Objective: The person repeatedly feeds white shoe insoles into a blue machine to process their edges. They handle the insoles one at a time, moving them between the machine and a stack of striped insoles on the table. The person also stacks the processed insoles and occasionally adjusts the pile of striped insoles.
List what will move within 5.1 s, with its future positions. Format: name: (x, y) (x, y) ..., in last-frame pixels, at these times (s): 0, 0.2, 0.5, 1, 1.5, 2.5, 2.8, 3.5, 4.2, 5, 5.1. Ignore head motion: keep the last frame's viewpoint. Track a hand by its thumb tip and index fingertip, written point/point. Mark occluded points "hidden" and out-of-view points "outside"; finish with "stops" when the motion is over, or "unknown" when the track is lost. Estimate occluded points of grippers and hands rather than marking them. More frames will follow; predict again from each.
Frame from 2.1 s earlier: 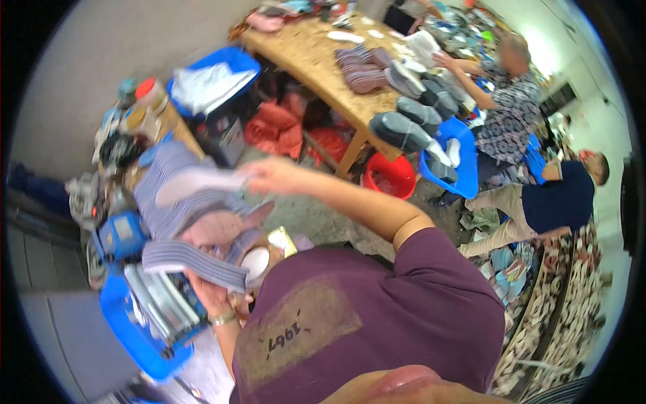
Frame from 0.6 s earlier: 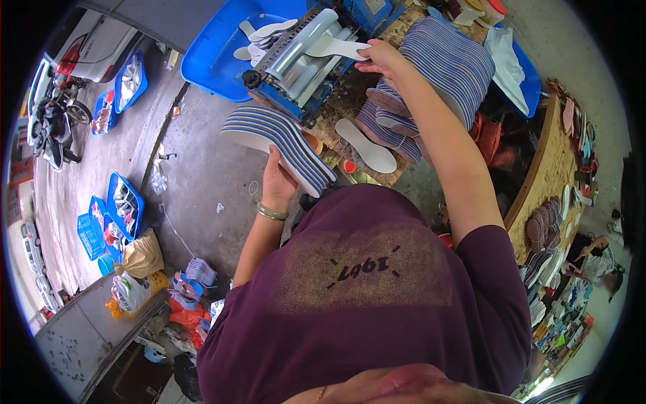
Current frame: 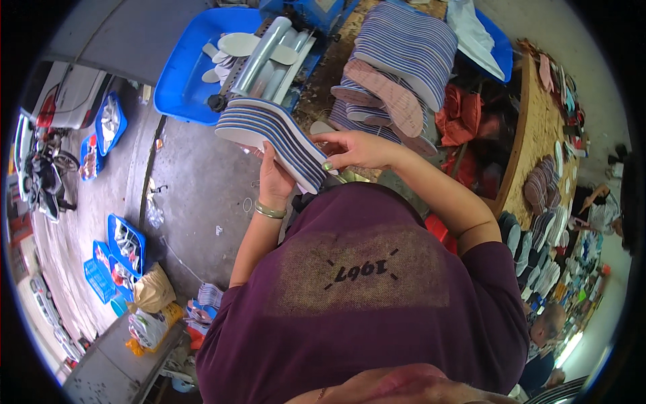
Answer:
stack of striped insoles: (275, 136) (278, 137) (273, 144) (256, 158) (260, 153) (346, 101) (357, 102) (328, 97) (231, 169) (248, 157) (249, 162)
white insole: hidden (296, 111) (330, 62) (316, 49) (303, 49) (230, 46) (230, 46) (230, 46) (230, 46) hidden hidden
white insole: hidden hidden hidden hidden hidden (400, 108) (410, 110) (437, 69) (296, 51) (258, 44) (258, 44)
white insole with dark dot: hidden hidden hidden hidden hidden hidden hidden (334, 94) (234, 164) (257, 152) (258, 158)
left hand: (266, 142)/(287, 132) (272, 138)/(293, 128) (267, 144)/(288, 133) (250, 160)/(267, 146) (254, 155)/(271, 141) (362, 114)/(367, 104) (370, 118)/(370, 108) (342, 115)/(347, 103) (241, 171)/(252, 159) (264, 164)/(268, 151) (267, 169)/(270, 155)
right hand: (325, 162)/(307, 142) (339, 142)/(322, 123) (363, 52)/(353, 49) (338, 37)/(332, 35) (317, 55)/(316, 37) (379, 164)/(391, 115) (388, 163)/(402, 119) (401, 130)/(394, 97) (342, 48)/(338, 41) (320, 135)/(316, 123) (319, 134)/(315, 121)

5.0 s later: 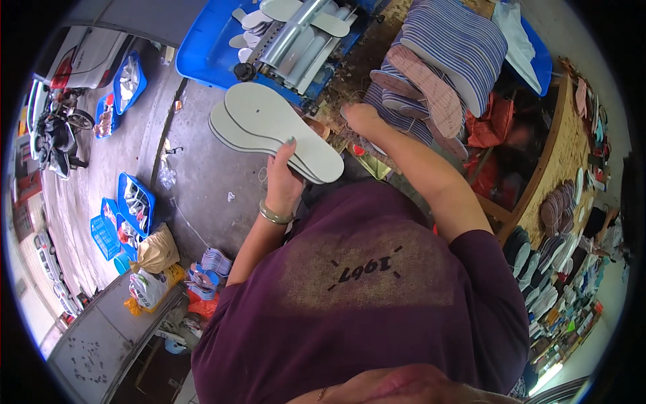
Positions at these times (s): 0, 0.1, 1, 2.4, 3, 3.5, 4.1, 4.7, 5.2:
stack of striped insoles: (273, 133) (273, 139) (282, 123) (254, 134) (272, 120) (268, 119) (266, 131) (280, 123) (289, 119)
white insole: hidden hidden (381, 94) (346, 26) (238, 27) (238, 27) (238, 27) (238, 27) hidden
white insole with dark dot: (283, 129) (282, 135) (277, 170) (220, 174) (250, 142) (270, 127) (350, 29) (241, 23) (241, 23)
white insole: hidden hidden (246, 138) (201, 153) (223, 135) (248, 133) (248, 143) (267, 129) (305, 83)
left hand: (290, 143)/(295, 129) (291, 149)/(297, 134) (307, 130)/(327, 115) (271, 140)/(280, 122) (297, 125)/(291, 110) (293, 117)/(291, 104) (279, 134)/(289, 119) (302, 130)/(297, 116) (296, 118)/(311, 116)
right hand: (349, 117)/(346, 103) (349, 115)/(345, 101) (440, 97)/(438, 88) (383, 24)/(383, 16) (333, 133)/(327, 88) (365, 103)/(355, 91) (389, 16)/(381, 17) (334, 96)/(328, 61) (375, 76)/(360, 66)

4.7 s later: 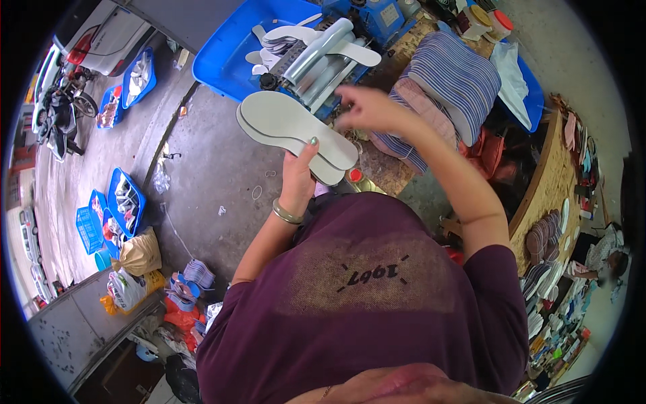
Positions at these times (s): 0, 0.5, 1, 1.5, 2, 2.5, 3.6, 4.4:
white insole: (297, 128) (337, 94) (380, 56) (369, 52) (309, 21) stops
white insole: hidden (307, 133) (294, 139) (295, 135) (304, 131) (346, 91) (360, 52) (310, 23)
left hand: (314, 142)/(311, 131) (311, 131)/(323, 132) (288, 140)/(310, 134) (297, 143)/(301, 129) (305, 141)/(303, 130) (316, 134)/(322, 129) (306, 145)/(311, 136) (325, 137)/(325, 118)
right hand: (347, 116)/(344, 85) (384, 102)/(372, 93) (410, 55)/(402, 54) (395, 52)/(389, 50) (362, 94)/(358, 75) (393, 93)/(384, 83) (387, 56)/(387, 49) (351, 158)/(341, 116)

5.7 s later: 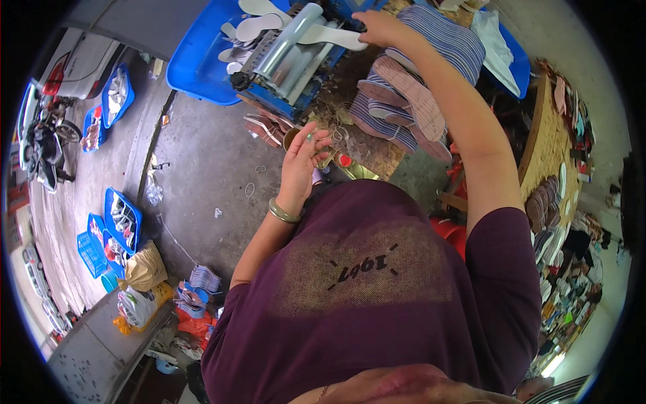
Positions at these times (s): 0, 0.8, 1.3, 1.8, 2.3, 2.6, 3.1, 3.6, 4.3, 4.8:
white insole with pink backing: (414, 94) (417, 109) (373, 81) (344, 86) (331, 42) (320, 41) (264, 9) stops
white insole with pink backing: hidden hidden (361, 86) (330, 100) (310, 128) (304, 129) (308, 105) (314, 63) (335, 39) (319, 34)
left hand: (310, 138)/(316, 124) (397, 101)/(428, 86) (393, 97)/(391, 73) (349, 104)/(345, 92) (311, 128)/(323, 124) (303, 130)/(313, 127) (312, 115)/(328, 106) (325, 122)/(329, 112) (320, 133)/(328, 123) (339, 128)/(341, 117)
right hand: (364, 39)/(357, 16) (429, 155)/(442, 135) (428, 150)/(478, 111) (387, 151)/(378, 110) (362, 44)/(356, 40) (350, 47)/(341, 34) (339, 139)/(336, 95) (361, 83)/(353, 58) (368, 49)/(365, 41) (343, 52)/(340, 39)

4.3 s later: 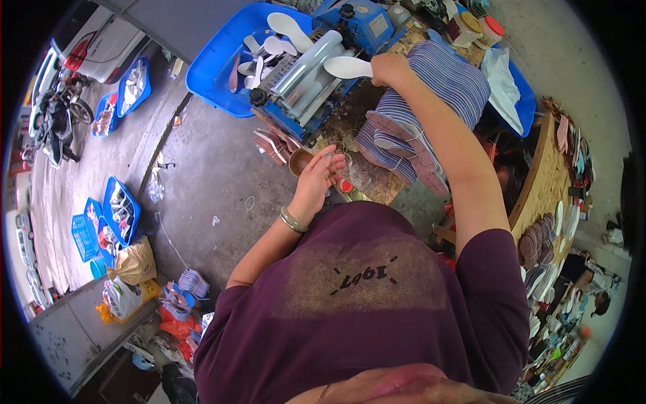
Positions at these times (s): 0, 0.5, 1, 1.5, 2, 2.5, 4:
white insole with pink backing: (351, 68) (337, 61) (299, 36) stops
thick stack of striped insoles: hidden hidden (434, 109) (435, 112) (424, 78) (320, 150) (262, 167)
left hand: (326, 156)/(335, 148) (345, 154)/(348, 143) (434, 122)/(455, 95) (432, 130)/(459, 105) (423, 101)/(425, 70) (288, 146)/(335, 126) (223, 169)/(267, 139)
right hand: (381, 81)/(380, 73) (357, 82)/(356, 69) (441, 144)/(479, 129) (441, 149)/(467, 133) (453, 154)/(471, 129) (366, 187)/(354, 154) (327, 117)/(327, 103)

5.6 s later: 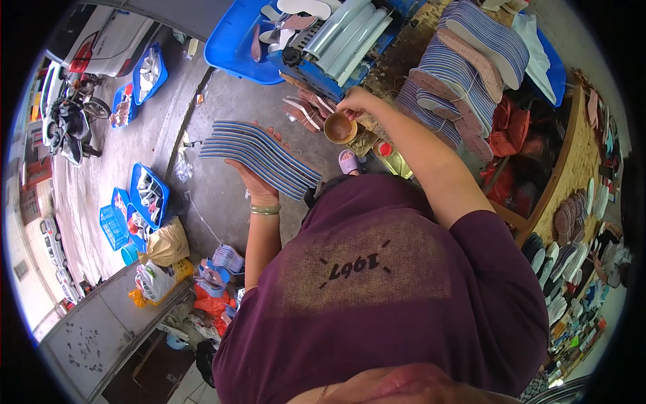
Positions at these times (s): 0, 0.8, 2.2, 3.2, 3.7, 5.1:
left hand: (221, 162)/(257, 124) (226, 160)/(261, 125) (235, 153)/(269, 119) (230, 166)/(258, 136) (227, 169)/(254, 138) (234, 169)/(262, 136)
right hand: (337, 111)/(345, 112) (339, 110)/(349, 112) (343, 112)/(361, 109) (405, 33)/(412, 28) (404, 35)/(408, 30) (402, 32)/(403, 29)

